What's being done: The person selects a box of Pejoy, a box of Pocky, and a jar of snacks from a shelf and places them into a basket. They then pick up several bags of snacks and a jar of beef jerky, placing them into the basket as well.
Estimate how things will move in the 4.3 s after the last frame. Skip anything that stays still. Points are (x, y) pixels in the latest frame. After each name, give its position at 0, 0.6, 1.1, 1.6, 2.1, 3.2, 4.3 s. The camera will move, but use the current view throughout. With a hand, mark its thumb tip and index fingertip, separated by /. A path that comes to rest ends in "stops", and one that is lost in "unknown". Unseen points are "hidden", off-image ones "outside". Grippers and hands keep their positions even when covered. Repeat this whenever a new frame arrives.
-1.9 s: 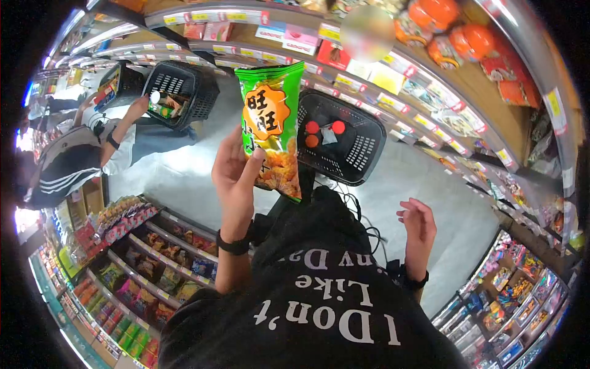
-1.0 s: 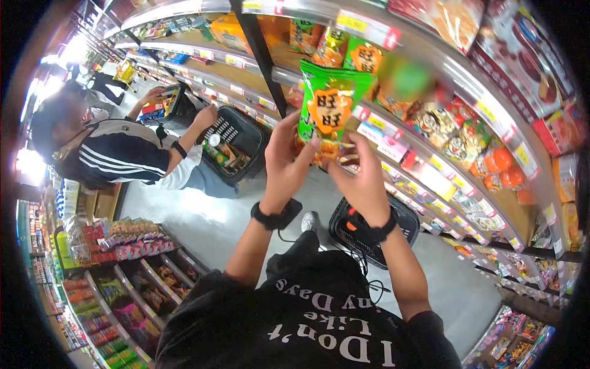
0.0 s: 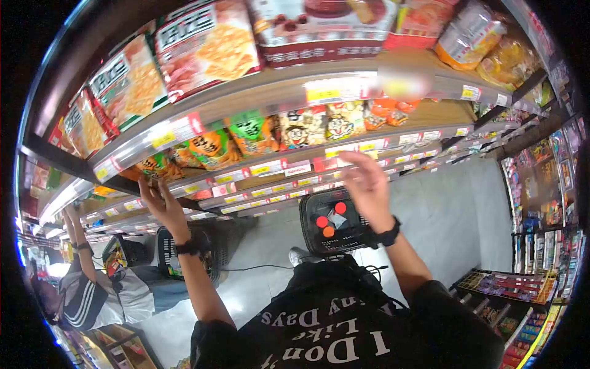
orange-capped snack jar: (402, 111) (409, 107) (395, 192) (341, 241) (346, 225) (339, 233) (339, 233)
orange-capped snack jar: (379, 113) (379, 113) (379, 113) hidden hidden hidden (411, 146)
left hand: (160, 183)/(142, 177) (423, 136)/(410, 111) (401, 209)/(384, 183) (341, 249)/(330, 238) (349, 228)/(347, 227) (331, 227)/(333, 225) (414, 158)/(405, 136)
right hand: (343, 176)/(344, 157) (407, 121)/(412, 105) (397, 209)/(398, 186) (341, 230)/(338, 241) (346, 230)/(344, 228) (342, 227)/(340, 224) (433, 143)/(420, 137)

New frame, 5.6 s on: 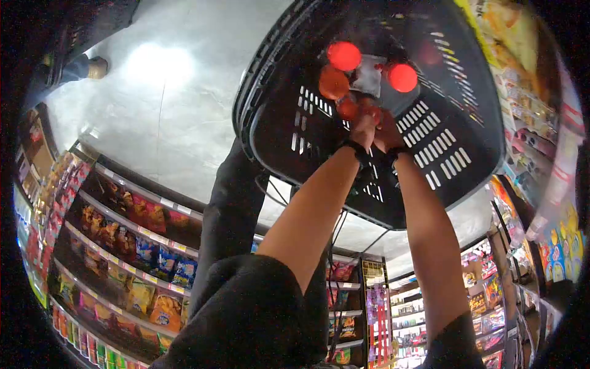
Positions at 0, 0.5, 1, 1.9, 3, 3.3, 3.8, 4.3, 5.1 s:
left hand: (371, 105)/(375, 110) outside/(426, 354) unknown
right hand: (366, 123)/(369, 112) outside/(478, 348) unknown

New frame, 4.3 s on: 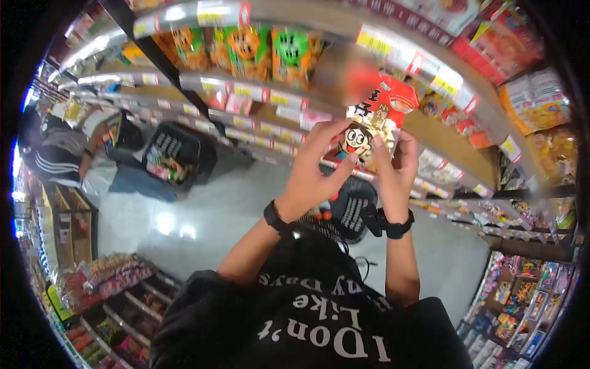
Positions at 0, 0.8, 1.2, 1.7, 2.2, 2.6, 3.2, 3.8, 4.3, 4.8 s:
red mini bun snack bag: (373, 125) (313, 201) (310, 200) (308, 201) (308, 201) (308, 201) (308, 201) (308, 201) hidden hidden
orange Want Want cracker bag: (295, 55) (295, 55) (295, 55) (295, 55) (294, 53) (309, 58) (312, 188) (311, 205) (306, 202) (306, 202)
left hand: (353, 158)/(350, 122) (317, 210)/(310, 205) (316, 209)/(315, 206) (287, 177)/(288, 173) (289, 70)/(277, 51) (291, 83)/(281, 58) (307, 191)/(303, 177) (308, 206)/(307, 203) (298, 212)/(298, 213) (244, 116)/(232, 101)
right hand: (378, 140)/(387, 130) (320, 211)/(321, 206) (316, 211)/(316, 206) (324, 190)/(323, 184) (289, 64)/(304, 56) (303, 68)/(318, 62) (322, 189)/(319, 187) (317, 209)/(317, 205) (331, 220)/(330, 221) (311, 142)/(308, 131)

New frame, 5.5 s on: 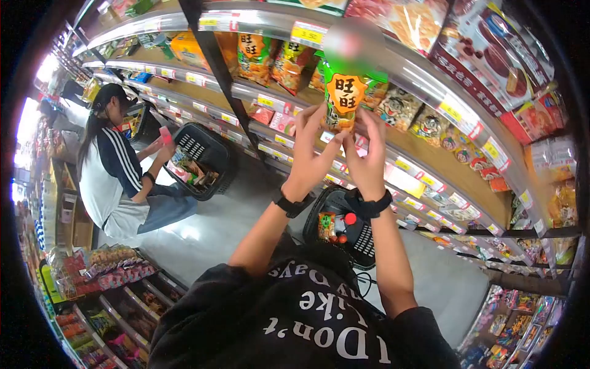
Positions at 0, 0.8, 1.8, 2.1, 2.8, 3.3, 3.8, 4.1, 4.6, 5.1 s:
green Want Want cracker bag: (347, 94) (339, 233) (328, 227) stops
red mini bun snack bag: (398, 108) (398, 108) (398, 108) (401, 110) (420, 185) (355, 236) (346, 227) (343, 231) (335, 225) (335, 225)
left hand: (341, 138)/(329, 105) (339, 243)/(332, 242) (357, 196)/(357, 192) (395, 130)/(385, 110) (406, 193)/(402, 171) (349, 246)/(344, 238) (346, 233)/(340, 230) (346, 236)/(344, 234) (336, 238)/(334, 240) (285, 126)/(282, 113)
right hand: (345, 131)/(358, 110) (341, 247)/(343, 237) (383, 214)/(378, 214) (413, 138)/(416, 129) (427, 191)/(423, 198) (361, 238)/(356, 239) (349, 235)/(348, 234) (347, 235)/(346, 234) (346, 241)/(345, 245) (330, 122)/(333, 111)

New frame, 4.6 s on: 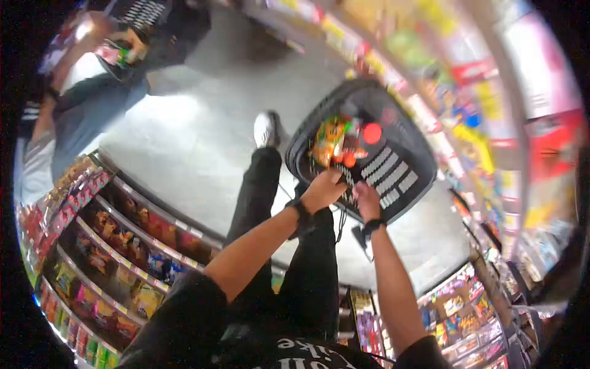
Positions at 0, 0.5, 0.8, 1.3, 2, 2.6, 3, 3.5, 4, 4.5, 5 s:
red and yellow Want Want cracker bag: hidden hidden hidden hidden (323, 297) (357, 179) (357, 145) (352, 146) stops

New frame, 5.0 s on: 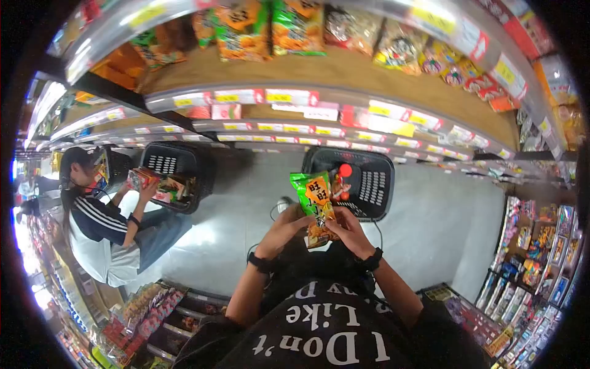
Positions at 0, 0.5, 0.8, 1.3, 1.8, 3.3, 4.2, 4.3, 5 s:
green Want Want cracker bag: (315, 207) (360, 205) (346, 188) (322, 185) stops
yellow-capped snack jar: (460, 72) (460, 72) (460, 72) (460, 72) (460, 72) (410, 218) (356, 189) (354, 190) (393, 185)
left hand: (314, 216)/(314, 208) (360, 209)/(356, 209) (350, 201)/(343, 194) (341, 210)/(336, 200) (465, 167)/(462, 146) (402, 229)/(399, 209) (361, 197)/(356, 193) (361, 196)/(355, 192) (381, 199)/(378, 190)
right hand: (327, 223)/(327, 212) (365, 211)/(362, 210) (350, 198)/(349, 197) (358, 203)/(356, 205) (479, 170)/(474, 154) (403, 226)/(404, 213) (354, 193)/(357, 183) (353, 195)/(354, 184) (416, 203)/(412, 198)

